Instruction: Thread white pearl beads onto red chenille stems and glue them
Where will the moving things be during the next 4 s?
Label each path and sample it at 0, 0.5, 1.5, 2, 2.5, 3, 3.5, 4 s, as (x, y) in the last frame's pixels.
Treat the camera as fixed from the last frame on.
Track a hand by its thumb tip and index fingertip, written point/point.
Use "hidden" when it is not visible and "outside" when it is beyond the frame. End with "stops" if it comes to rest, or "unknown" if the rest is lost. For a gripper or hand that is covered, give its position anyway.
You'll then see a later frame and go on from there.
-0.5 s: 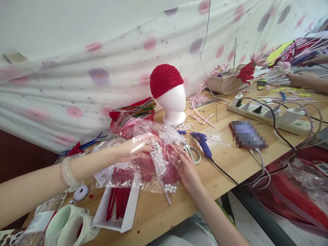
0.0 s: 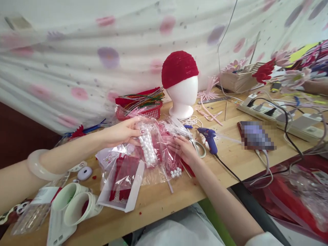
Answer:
large clear plastic bag: (151, 154) (149, 154) (165, 154) (168, 155) (166, 154) (166, 154) (154, 153) (154, 153)
small packet of white pearl beads: (148, 147) (133, 148) (154, 157) (161, 159) (160, 152) (159, 143) (149, 136) (135, 122)
left hand: (146, 135)/(153, 123) (131, 134)/(137, 124) (140, 155)/(150, 144) (162, 168)/(160, 166) unknown
right hand: (174, 136)/(173, 137) (176, 142)/(178, 135) (177, 151)/(177, 139) (177, 152)/(176, 143) (183, 152)/(181, 142) (183, 152)/(180, 143) (185, 141)/(184, 136) (145, 138)/(162, 105)

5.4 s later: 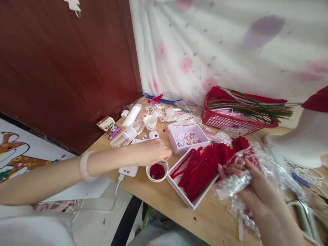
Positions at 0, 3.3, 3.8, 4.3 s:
small packet of white pearl beads: (233, 184) (230, 193) (230, 189) (231, 185)
paper cup of green beads: hidden (162, 127) (167, 132) (166, 137)
left hand: (163, 158)/(161, 163) (158, 119)/(158, 126) (163, 128)/(169, 129) (165, 131)/(167, 135)
right hand: (239, 160)/(245, 165) (233, 169)/(245, 174) unknown

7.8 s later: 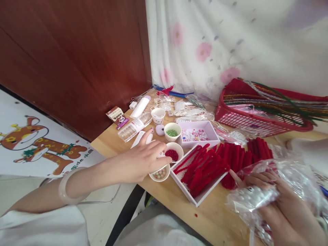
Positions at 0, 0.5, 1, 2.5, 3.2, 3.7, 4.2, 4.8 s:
large clear plastic bag: (287, 181) (287, 181) (287, 181) (287, 181) (287, 181) (287, 181) (277, 191) (317, 157)
small packet of white pearl beads: hidden hidden (281, 230) hidden hidden hidden outside outside
paper cup of large pearls: (159, 172) (159, 172) (159, 172) (162, 170) (156, 145) (154, 144) stops
white paper cup: (158, 161) (158, 160) (234, 209) (239, 215) stops
left hand: (146, 160)/(168, 163) (152, 159)/(168, 160) (221, 229)/(237, 187) (154, 183)/(167, 165) (153, 152)/(157, 141) unknown

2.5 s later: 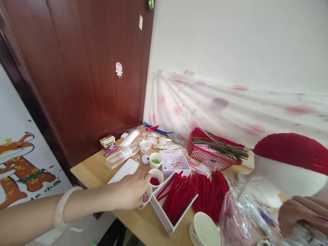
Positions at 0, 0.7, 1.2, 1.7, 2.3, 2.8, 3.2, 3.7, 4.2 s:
large clear plastic bag: (246, 212) (246, 212) (246, 212) (237, 216) (241, 179) (240, 176) stops
small packet of white pearl beads: hidden hidden outside outside outside (237, 228) (239, 229) (230, 212) (218, 204)
paper cup of large pearls: (145, 195) (142, 171) stops
white paper cup: (206, 231) (206, 231) (206, 231) (206, 231) (206, 231) (211, 226) (214, 223) (220, 235) (220, 235)
left hand: (138, 202)/(150, 186) (140, 174)/(144, 165) (239, 206)/(225, 186) (248, 184)/(244, 188) (249, 151)/(242, 151) (206, 233)/(205, 209) (211, 230)/(207, 203) (239, 226)/(215, 189) (199, 199)/(203, 195)

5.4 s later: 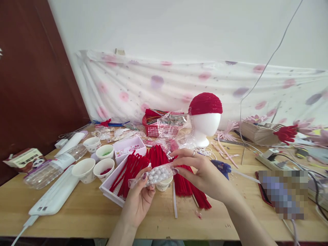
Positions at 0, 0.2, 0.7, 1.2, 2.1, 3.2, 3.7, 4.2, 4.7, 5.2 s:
small packet of white pearl beads: (158, 176) (158, 176) (156, 173) (148, 173) (161, 170) (170, 159) (167, 169) (166, 166) (167, 168) (164, 165)
left hand: (149, 175)/(148, 170) (149, 176)/(149, 169) (145, 176)/(145, 168) (136, 174)/(137, 168) (149, 173)/(160, 172) (163, 157)/(172, 160) (167, 144)/(172, 150) (164, 140)/(169, 152) (161, 144)/(170, 151) (157, 147)/(162, 145)
right hand: (176, 167)/(167, 169) (174, 166)/(166, 170) (171, 162)/(167, 167) (169, 170)/(160, 168) (178, 162)/(172, 165) (177, 138)/(179, 142) (170, 142)/(170, 146) (169, 140)/(166, 144) (170, 138)/(170, 143) (163, 152)/(164, 158)

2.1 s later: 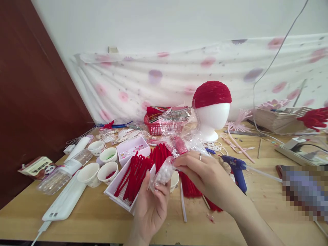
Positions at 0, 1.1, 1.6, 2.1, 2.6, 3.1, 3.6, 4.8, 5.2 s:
small packet of white pearl beads: (163, 174) (174, 160) (171, 172) (170, 168) (171, 170) (168, 167) (169, 167) (163, 156) (163, 158)
left hand: (153, 176)/(164, 174) (165, 159)/(175, 162) (170, 144)/(176, 150) (166, 140)/(172, 152) (163, 144)/(174, 151) (158, 148)/(164, 145) (157, 148)/(165, 142) (153, 145)/(162, 142) (161, 152)/(164, 148)
right hand: (180, 166)/(174, 169) (179, 137)/(182, 141) (172, 142)/(172, 146) (171, 140)/(168, 143) (171, 138)/(173, 143) (166, 153)/(168, 159) (168, 149)/(170, 155) (166, 145)/(171, 155) (163, 143)/(171, 153)

